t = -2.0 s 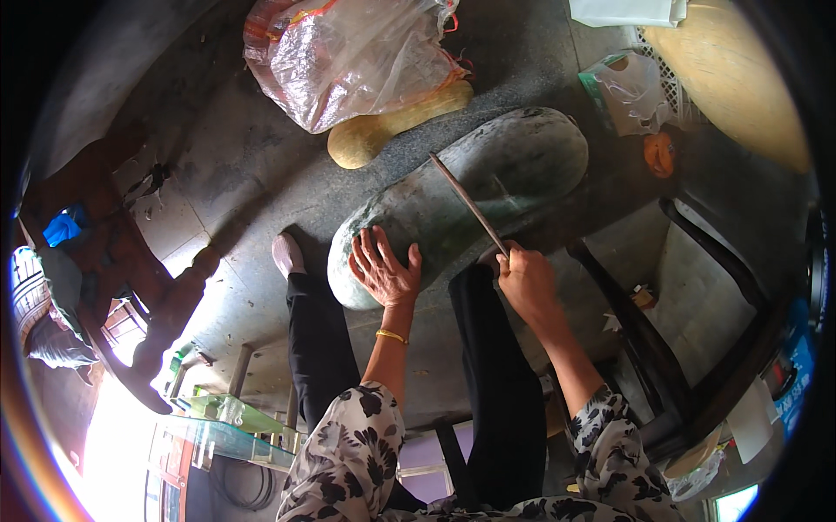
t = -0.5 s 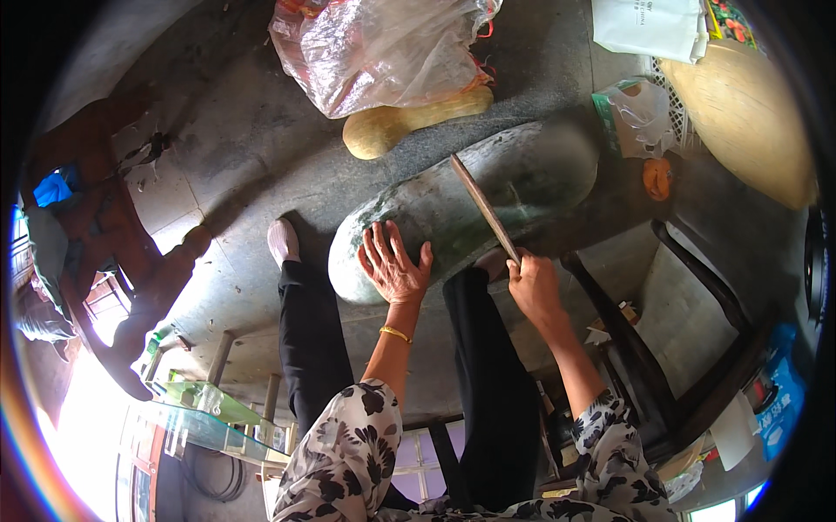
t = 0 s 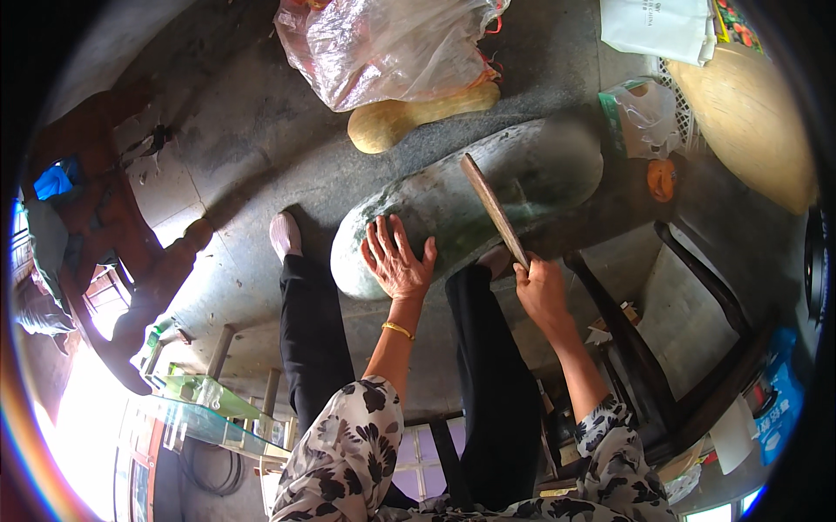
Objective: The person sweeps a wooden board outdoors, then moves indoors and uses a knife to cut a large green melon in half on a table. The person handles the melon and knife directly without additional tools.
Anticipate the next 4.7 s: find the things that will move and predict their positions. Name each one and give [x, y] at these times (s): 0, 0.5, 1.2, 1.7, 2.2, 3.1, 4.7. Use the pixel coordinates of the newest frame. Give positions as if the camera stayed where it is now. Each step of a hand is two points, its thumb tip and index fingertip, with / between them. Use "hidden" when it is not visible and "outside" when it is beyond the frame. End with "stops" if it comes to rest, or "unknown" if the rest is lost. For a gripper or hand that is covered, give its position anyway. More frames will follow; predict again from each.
large green winter melon: [466, 201] [465, 200] [464, 200] [464, 201] [463, 203] [467, 198] [468, 184]
long kitchen knife: [495, 210] [496, 211] [494, 206] [493, 208] [493, 204] [488, 199] [465, 169]
left hand: [429, 238]/[391, 216] [431, 239]/[392, 216] [430, 239]/[392, 216] [429, 239]/[392, 216] [430, 239]/[392, 216] [428, 232]/[391, 210] [414, 218]/[382, 199]
right hand: [517, 264]/[519, 259] [517, 266]/[519, 259] [514, 260]/[518, 256] [515, 261]/[517, 255] [515, 257]/[516, 254] [506, 244]/[508, 238] [500, 237]/[499, 235]

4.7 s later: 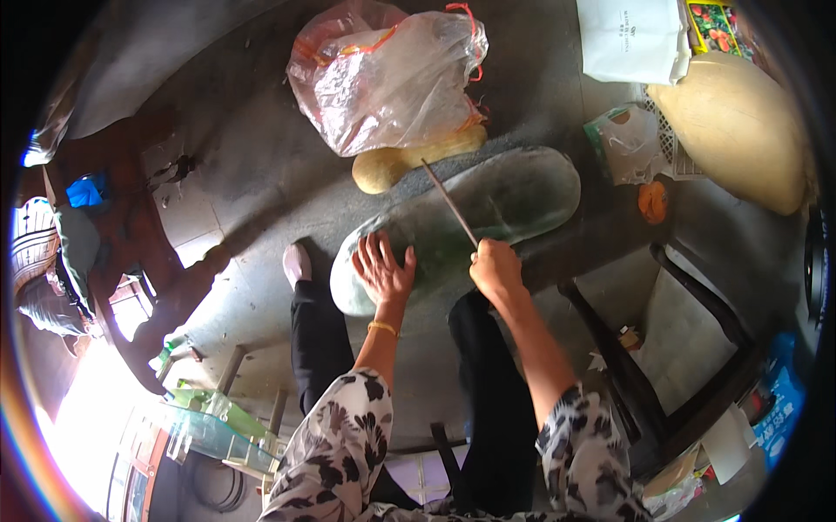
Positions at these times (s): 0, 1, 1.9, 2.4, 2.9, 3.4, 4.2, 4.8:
long kitchen knife: [452, 206] [481, 228] [471, 231] [463, 214] [468, 219] [469, 230] [465, 215] [461, 218]
left hand: [409, 250]/[381, 233] [417, 262]/[388, 245] [412, 251]/[383, 236] [410, 249]/[383, 234] [407, 243]/[381, 229] [416, 260]/[387, 244] [412, 244]/[381, 229] [427, 250]/[387, 234]
right hand: [483, 265]/[483, 264] [500, 277]/[504, 274] [494, 280]/[497, 276] [484, 265]/[489, 259] [482, 257]/[484, 254] [490, 273]/[491, 268] [480, 254]/[485, 252] [486, 271]/[495, 272]

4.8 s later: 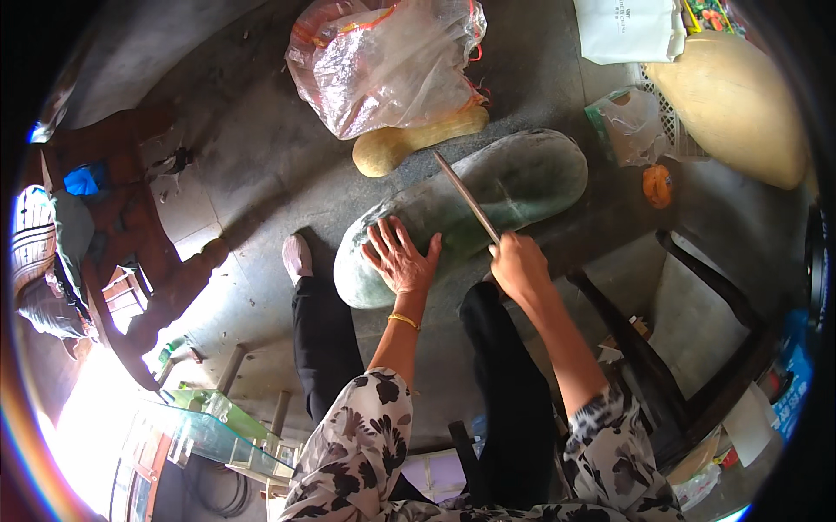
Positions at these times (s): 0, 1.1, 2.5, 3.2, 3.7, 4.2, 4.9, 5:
large green winter melon: [460, 209] [456, 191] [449, 189] [453, 190] [456, 184] stops
long kitchen knife: [468, 197] [459, 195] [466, 190] [471, 209] [464, 228] [457, 199] [456, 221] [452, 218]
left hand: [433, 233]/[391, 217] [411, 194]/[377, 180] [411, 188]/[378, 175] [407, 183]/[378, 173] [401, 181]/[372, 172] [398, 173]/[375, 164] stops
right hand: [496, 252]/[504, 253] [484, 245]/[487, 242] [499, 251]/[500, 252] [513, 279]/[513, 278] [485, 263]/[488, 254] [492, 264]/[494, 257] [473, 255]/[477, 238] [472, 257]/[476, 238]

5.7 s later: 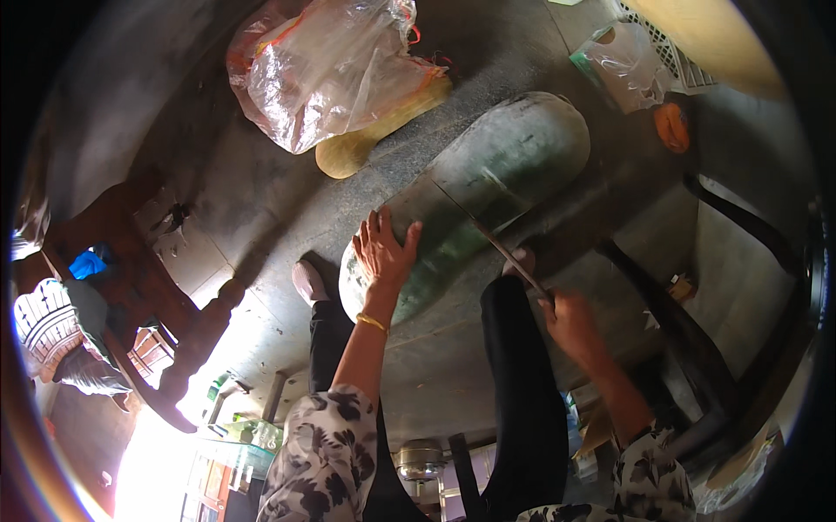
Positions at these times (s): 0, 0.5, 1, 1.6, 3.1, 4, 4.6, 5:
large green winter melon: [462, 202] [471, 216] [466, 216] [464, 221] [454, 225] [455, 232] stops
long kitchen knife: [504, 252] [551, 294] [484, 219] [489, 219] [489, 214] [488, 212] [492, 215] [483, 207]
left hand: [417, 227]/[381, 209] [449, 254]/[405, 233] [452, 256]/[405, 233] [455, 257]/[407, 235] [468, 264]/[420, 242] [437, 246]/[395, 229] [448, 257]/[403, 238] [445, 253]/[401, 235]
right hand: [540, 302]/[548, 298] [575, 340]/[580, 333] [515, 265]/[517, 259] [519, 266]/[521, 258] [520, 260]/[528, 256] [514, 253]/[522, 251] [521, 262]/[530, 258] [518, 256]/[529, 255]

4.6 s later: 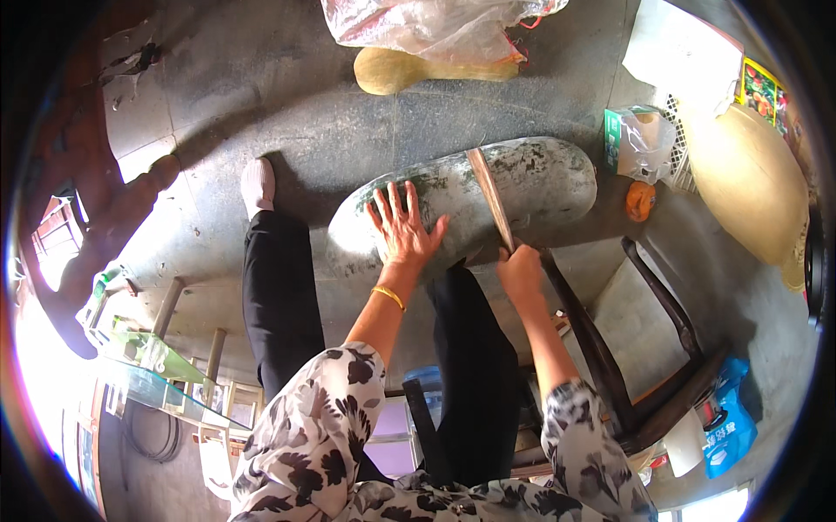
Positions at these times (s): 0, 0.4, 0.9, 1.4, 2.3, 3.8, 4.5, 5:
large green winter melon: [464, 205] [463, 201] [465, 208] [468, 206] [468, 221] [467, 226] [488, 211] [488, 211]
long kitchen knife: [492, 200] [488, 189] [490, 197] [489, 212] [486, 230] [482, 244] [472, 250] [469, 254]
left hand: [443, 219]/[408, 183] [440, 214]/[406, 179] [446, 227]/[410, 191] [446, 234]/[412, 197] [450, 241]/[421, 208] [452, 250]/[424, 223] [452, 173]/[438, 191] [442, 173]/[431, 191]
right hand: [503, 250]/[509, 250] [501, 244]/[509, 247] [505, 253]/[511, 254] [495, 252]/[500, 249] [493, 266]/[498, 265] [494, 294]/[498, 285] [470, 282]/[477, 274] [465, 291]/[476, 290]

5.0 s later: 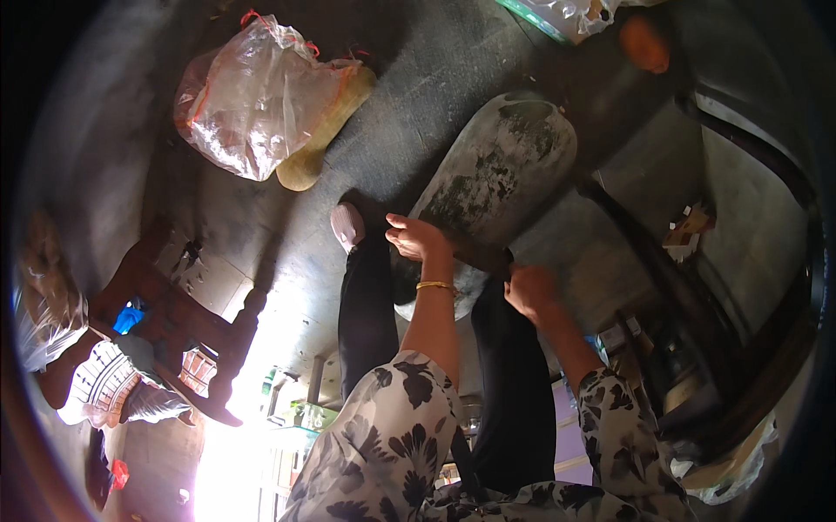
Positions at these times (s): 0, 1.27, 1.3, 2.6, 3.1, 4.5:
long kitchen knife: [475, 253] [461, 244] [460, 244] [462, 247] [462, 246] [460, 238]
left hand: [386, 214]/[402, 226] [386, 208]/[395, 214] [388, 206]/[396, 214] [386, 206]/[394, 212] [403, 200]/[404, 211] [435, 236]/[415, 237]
right hand: [504, 283]/[515, 277] [495, 275]/[505, 267] [495, 276]/[504, 270] [493, 268]/[504, 265] [500, 278]/[509, 272] [504, 262]/[509, 254]

